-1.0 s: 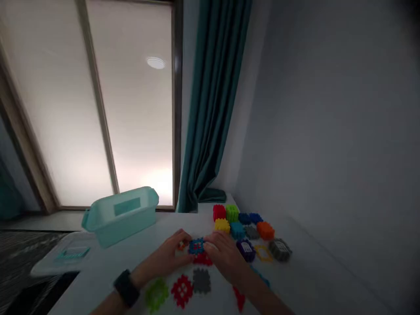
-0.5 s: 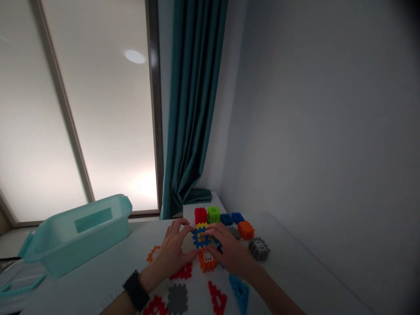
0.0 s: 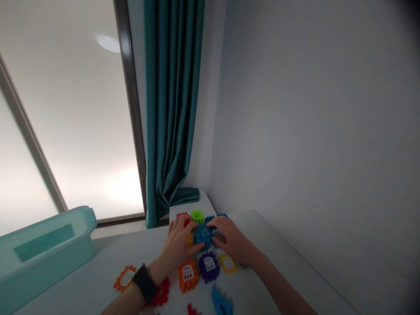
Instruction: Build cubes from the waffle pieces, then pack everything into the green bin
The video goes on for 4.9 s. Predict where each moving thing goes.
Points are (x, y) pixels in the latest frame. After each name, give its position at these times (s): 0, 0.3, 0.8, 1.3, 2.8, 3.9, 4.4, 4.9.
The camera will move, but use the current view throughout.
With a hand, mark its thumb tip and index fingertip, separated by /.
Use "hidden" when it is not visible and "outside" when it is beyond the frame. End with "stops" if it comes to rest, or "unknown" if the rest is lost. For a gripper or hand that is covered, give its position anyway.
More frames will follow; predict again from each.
blue square waffle piece: (203, 234) (213, 219) (212, 220) stops
orange waffle piece with white window: (125, 278) (125, 278) (125, 278) (125, 278) (125, 278) (125, 278) (118, 296) (112, 311)
left hand: (200, 246)/(199, 229) (196, 234)/(196, 219) (193, 233)/(194, 220) (191, 231)/(193, 220) (119, 290)/(127, 282) (101, 312)/(119, 283) outside/(112, 303) outside/(111, 307)
right hand: (215, 240)/(206, 230) (221, 224)/(213, 214) (219, 223)/(210, 209) (220, 224)/(210, 209) (154, 276)/(147, 260) (146, 312)/(135, 287) (146, 314)/(135, 289) outside/(129, 298)

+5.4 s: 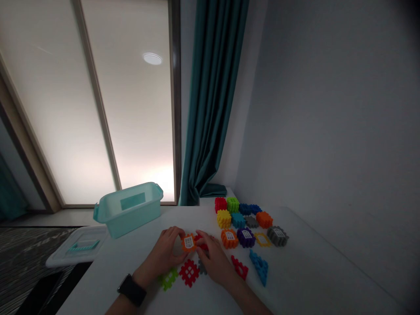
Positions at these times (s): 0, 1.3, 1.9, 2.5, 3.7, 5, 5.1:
orange waffle piece with white window: (189, 242) (197, 254) (190, 240) (193, 238) (194, 244) stops
left hand: (182, 253)/(184, 240) (195, 265)/(197, 244) (191, 250)/(186, 237) (187, 249)/(188, 231) (188, 241)/(186, 255) (189, 254)/(189, 235) (190, 253)/(190, 234)
right hand: (200, 248)/(196, 233) (197, 246)/(196, 238) (200, 248)/(193, 238) (202, 245)/(196, 237) (201, 237)/(198, 242) (203, 248)/(197, 246) (204, 246)/(197, 243)

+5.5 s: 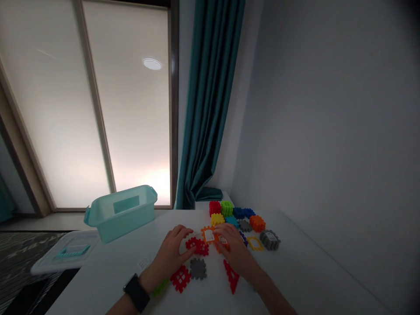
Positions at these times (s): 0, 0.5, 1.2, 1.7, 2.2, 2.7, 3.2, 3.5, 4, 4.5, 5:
orange waffle piece with white window: (209, 235) (224, 237) stops
red square waffle piece: (193, 245) (193, 245) (193, 245) (193, 245) (193, 245) (193, 245) (193, 245) (191, 246) (180, 245) (177, 246) (177, 243)
red square waffle piece: (180, 278) (180, 278) (180, 278) (180, 278) (180, 278) (181, 277) (180, 262) (181, 259) (170, 263) stops
left hand: (192, 250)/(194, 238) (212, 245)/(212, 238) (215, 244)/(216, 239) (215, 245)/(215, 240) (201, 246)/(202, 243) (179, 285)/(186, 259) (180, 256)/(186, 244) (188, 267)/(193, 253) (176, 258)/(177, 253) (178, 254)/(177, 242) (173, 253)/(176, 237)
right hand: (218, 241)/(212, 237) (232, 242)/(226, 236) (231, 244)/(225, 241) (231, 245)/(225, 243) (230, 240)/(223, 238) (205, 264)/(198, 265) (211, 283)/(200, 276) (210, 285)/(200, 267) (199, 276)/(191, 265) stops

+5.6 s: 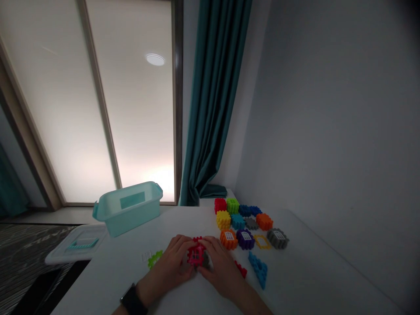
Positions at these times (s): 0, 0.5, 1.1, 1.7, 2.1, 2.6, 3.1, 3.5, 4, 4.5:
left hand: (187, 267)/(200, 247) (186, 266)/(194, 242) (187, 265)/(192, 245) (187, 244)/(187, 251) (186, 243)/(183, 254) (187, 263)/(190, 243) (187, 263)/(190, 243) (187, 264)/(191, 244) (185, 255)/(190, 249) (181, 246)/(186, 245)
right hand: (204, 270)/(197, 244) (202, 269)/(198, 245) (202, 266)/(197, 245) (202, 252)/(202, 258) (203, 262)/(192, 251) (206, 260)/(197, 247) (206, 260)/(197, 246) (206, 260)/(197, 246) (202, 264)/(197, 247) (202, 260)/(197, 264)

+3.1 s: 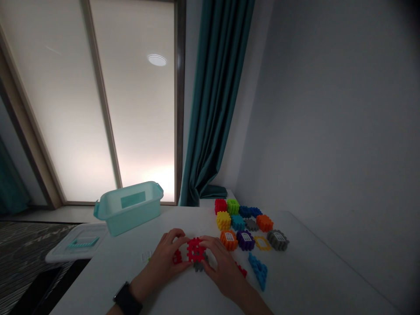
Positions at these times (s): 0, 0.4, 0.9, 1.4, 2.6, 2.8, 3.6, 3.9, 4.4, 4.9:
red square waffle piece: (196, 250) (196, 250) (195, 251) (191, 251) (194, 250) (197, 249) (193, 250) (194, 250) (201, 240) (217, 209)
left hand: (187, 263)/(190, 243) (187, 264)/(191, 244) (185, 255)/(190, 249) (181, 246)/(186, 245) (188, 245)/(185, 253) (188, 255)/(186, 253) (185, 261)/(188, 244) (188, 261)/(190, 241) (196, 252)/(197, 233) (212, 217)/(213, 207)
right hand: (206, 260)/(197, 246) (206, 261)/(197, 246) (202, 264)/(197, 247) (202, 261)/(197, 265) (198, 254)/(200, 261) (206, 253)/(201, 256) (204, 262)/(197, 254) (205, 262)/(198, 254) (213, 246)/(206, 239) (225, 215)/(220, 210)

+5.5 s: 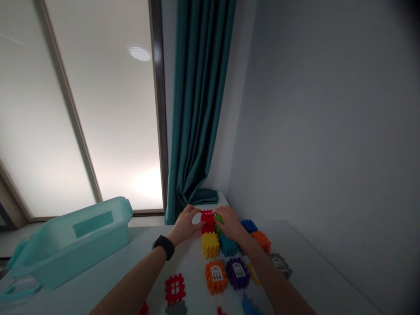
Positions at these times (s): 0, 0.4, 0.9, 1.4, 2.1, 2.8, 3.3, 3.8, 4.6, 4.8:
lime green square waffle piece: outside outside outside outside outside outside outside outside (132, 306) (141, 302)
left hand: (204, 224)/(203, 214) (204, 225)/(203, 216) (203, 227)/(203, 215) (194, 232)/(196, 223) (161, 264)/(164, 258) outside (113, 299)/(116, 289) outside/(116, 301) (138, 300)/(146, 273) (142, 299)/(150, 272)
right hand: (216, 220)/(211, 216) (217, 222)/(211, 219) (217, 222)/(211, 220) (210, 226)/(204, 224) (185, 256)/(180, 253) outside outside outside (161, 301)/(152, 265) (167, 293)/(157, 267)

